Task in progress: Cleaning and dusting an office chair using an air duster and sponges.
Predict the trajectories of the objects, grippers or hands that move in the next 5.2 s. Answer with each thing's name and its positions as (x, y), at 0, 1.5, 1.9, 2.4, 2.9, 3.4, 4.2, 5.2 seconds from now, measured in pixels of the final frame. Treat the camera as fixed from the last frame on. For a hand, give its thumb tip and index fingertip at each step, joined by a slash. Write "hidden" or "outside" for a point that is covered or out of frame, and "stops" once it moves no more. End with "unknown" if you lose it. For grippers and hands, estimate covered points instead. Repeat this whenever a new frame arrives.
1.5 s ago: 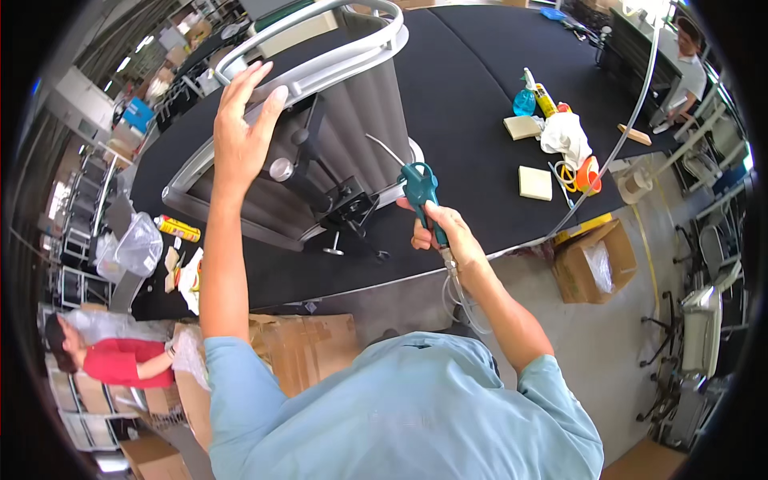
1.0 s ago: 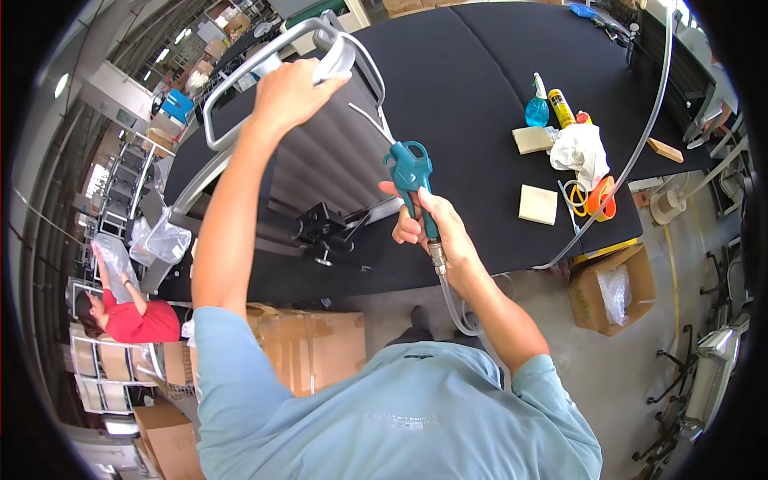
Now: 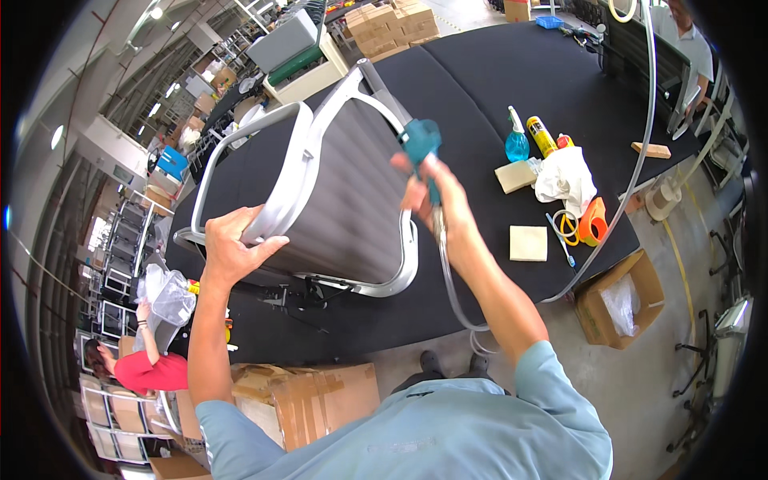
teal air duster gun: (421, 144) (499, 303) (497, 358) (535, 344) (551, 329) (557, 250) (539, 245) (476, 264)
pale yellow square sponge: (528, 242) (528, 242) (528, 242) (528, 242) (460, 171) (467, 174) (472, 170) (482, 171)
left hand: (279, 234)/(265, 204) (315, 275)/(269, 262) (387, 326)/(374, 304) (409, 311)/(407, 300) (497, 173)/(484, 147) (497, 173)/(488, 151) (497, 172)/(491, 150) (451, 197)/(452, 195)
right hand: (430, 154)/(400, 165) (496, 315)/(488, 320) (496, 371)/(496, 386) (533, 354)/(519, 359) (547, 332)/(539, 339) (556, 259)/(553, 273) (542, 250)/(532, 260) (477, 274)/(476, 257)

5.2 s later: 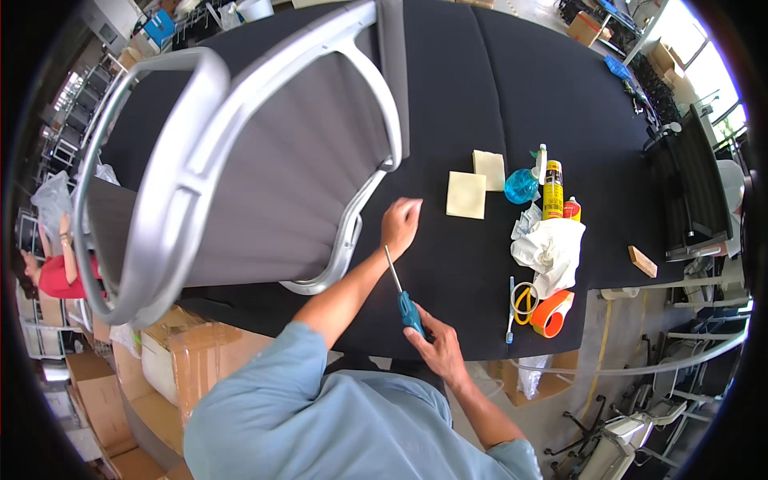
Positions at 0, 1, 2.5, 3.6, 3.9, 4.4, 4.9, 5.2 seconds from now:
teal air duster gun: (410, 314) (367, 195) (377, 126) (391, 281) (302, 370) (414, 353) (425, 379) (387, 392)
left hand: (418, 205)/(419, 202) (159, 320)/(159, 307) (143, 263)/(142, 245) (133, 275)/(137, 253) (144, 279)/(147, 262) (292, 325)/(289, 309) (331, 333)/(327, 315) (336, 295)/(351, 296)
right hand: (406, 330)/(413, 303) (351, 207)/(379, 196) (355, 148)/(393, 131) (402, 299)/(359, 287) (310, 386)/(324, 401) (416, 362)/(404, 365) (419, 389)/(411, 392) (395, 399)/(387, 405)

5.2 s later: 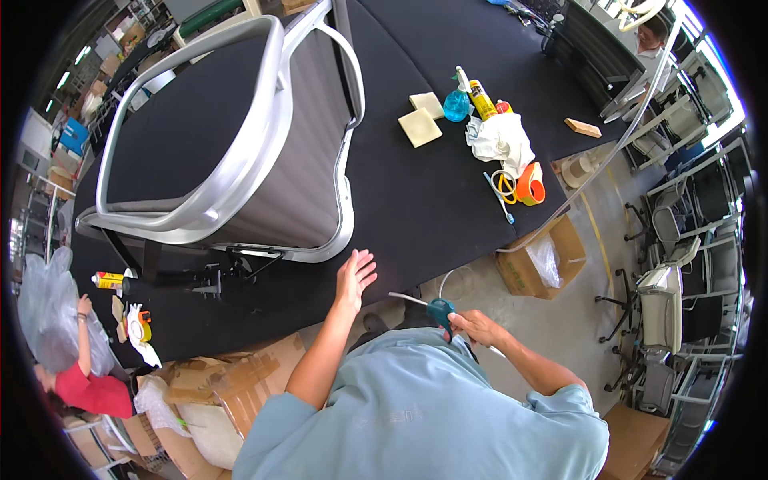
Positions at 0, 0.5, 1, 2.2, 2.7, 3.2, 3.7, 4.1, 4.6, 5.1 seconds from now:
grey office chair with silver frame: (276, 174) (276, 174) (276, 174) (276, 174) (276, 174) (276, 174) (276, 174) (276, 174) (276, 174) (248, 196)
teal air duster gun: (440, 313) (420, 315) (456, 266) (389, 254) (397, 301) (494, 200) (542, 144) (525, 140) (531, 133) (531, 133)
left hand: (354, 250)/(365, 251) (422, 306)/(415, 301) (388, 296)/(397, 296) (299, 245)/(338, 233) (281, 252)/(303, 239) (383, 279)/(395, 281) (324, 299)/(332, 300) (308, 340)/(313, 339) (157, 320)/(163, 301) (165, 308)/(198, 285)
right hand: (451, 312)/(446, 328) (424, 319)/(431, 317) (449, 275)/(452, 268) (400, 269)/(377, 280) (403, 315)/(400, 327) (488, 233)/(487, 223) (545, 159)/(552, 152) (533, 160)/(532, 154) (493, 106)/(490, 95) (298, 193)/(317, 150)

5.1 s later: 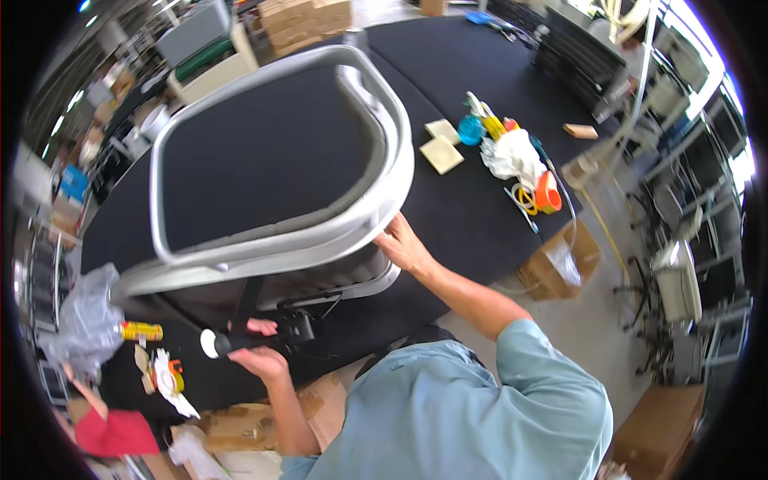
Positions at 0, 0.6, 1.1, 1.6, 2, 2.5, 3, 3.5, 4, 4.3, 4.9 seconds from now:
grey office chair with silver frame: (306, 234) (316, 214) (267, 236) (262, 236) (263, 251) (272, 259) (258, 246) (254, 259) (257, 247) (252, 235) (254, 210)
pale yellow square sponge: (440, 154) (444, 151) (456, 210) (456, 212) (459, 215) (453, 222) (365, 176) (321, 130) (328, 185) (312, 162) (360, 221)
worn beige square sponge: (443, 131) (443, 131) (443, 131) (445, 144) (463, 151) stops
left hand: (222, 358)/(253, 330) (289, 417)/(292, 370) (266, 439)/(270, 395) (265, 447)/(269, 398) (249, 446)/(256, 394) (190, 410)/(207, 375) (163, 388)/(185, 357) (142, 339)/(169, 319) (138, 365)/(165, 345) (155, 367)/(185, 352) (179, 370)/(206, 359)
right hand: (363, 227)/(367, 184) (430, 160)/(446, 148) (466, 195)/(463, 187) (445, 167)/(435, 150) (464, 214)/(465, 190) (456, 209)/(452, 213) (389, 191)/(384, 153) (324, 150)/(333, 111) (350, 193)/(342, 163) (332, 180)/(327, 144) (378, 224)/(366, 212)

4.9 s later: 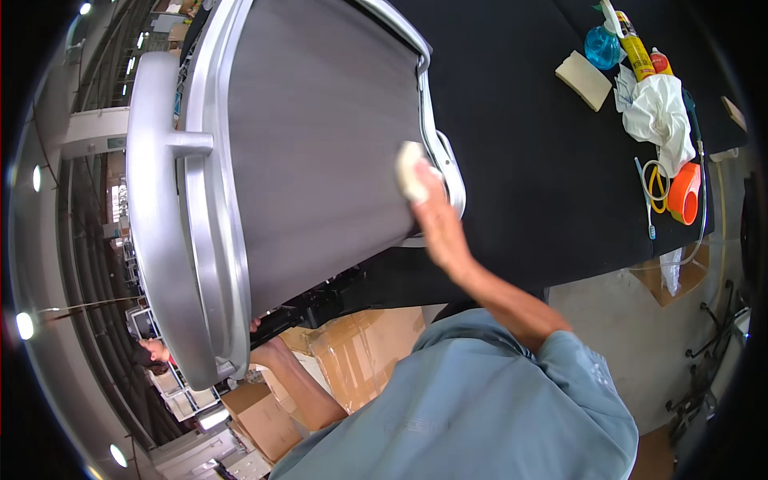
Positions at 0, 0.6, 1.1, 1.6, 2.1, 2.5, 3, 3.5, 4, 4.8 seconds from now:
grey office chair with silver frame: (288, 156) (288, 160) (291, 149) (296, 154) (288, 140) (303, 141) (316, 156) (325, 150) (322, 135) (331, 179)
pale yellow square sponge: (414, 172) (383, 214) (407, 210) (377, 244) (438, 199) (296, 253) (333, 27) (443, 81) (431, 138) (506, 102)
left hand: (212, 337)/(233, 327) (213, 333)/(234, 328) (217, 325)/(232, 325) (216, 326)/(234, 322) (210, 327)/(230, 321) (215, 319)/(221, 306) (210, 292)/(216, 279) (221, 301)/(226, 289) (206, 296)/(211, 279) (214, 200)/(149, 87)
right hand: (420, 197)/(416, 168) (384, 241)/(384, 199) (407, 240)/(409, 205) (374, 268)/(358, 262) (426, 225)/(438, 194) (312, 296)/(275, 279) (351, 58)/(318, 18) (437, 86)/(445, 72) (432, 162)/(432, 136) (519, 110)/(510, 89)

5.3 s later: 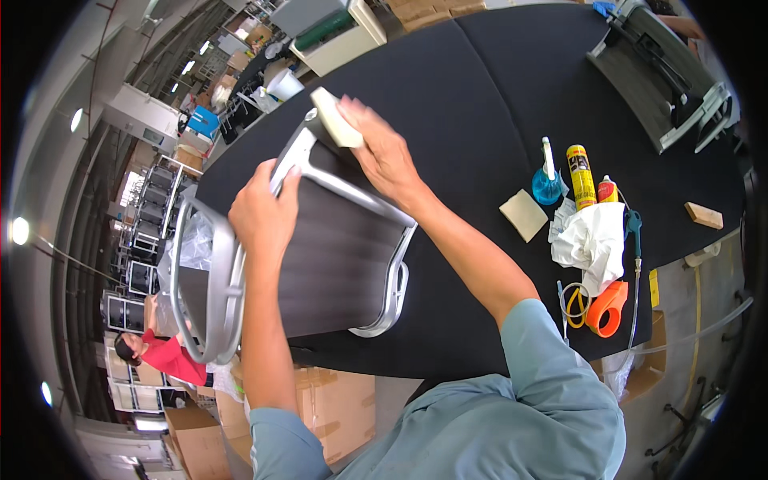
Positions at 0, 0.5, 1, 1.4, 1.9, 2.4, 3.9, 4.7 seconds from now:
grey office chair with silver frame: (312, 252) (325, 262) (323, 250) (311, 257) (324, 248) (318, 253) (313, 256) (297, 269)
pale yellow square sponge: (337, 118) (324, 167) (412, 203) (361, 174) (457, 227) (323, 122) (442, 213) (436, 199)
left hand: (293, 167)/(273, 162) (268, 220)/(257, 206) (277, 198)/(269, 182) (289, 190)/(274, 175) (279, 178)/(267, 165) (287, 182)/(273, 171) (298, 173)/(278, 162) (303, 170)/(288, 160)
right hand: (355, 140)/(345, 110) (341, 200)/(326, 152) (404, 232)/(405, 201) (370, 197)/(347, 189) (466, 235)/(465, 225) (333, 148)/(327, 108) (446, 205)/(437, 205) (438, 224)/(423, 215)

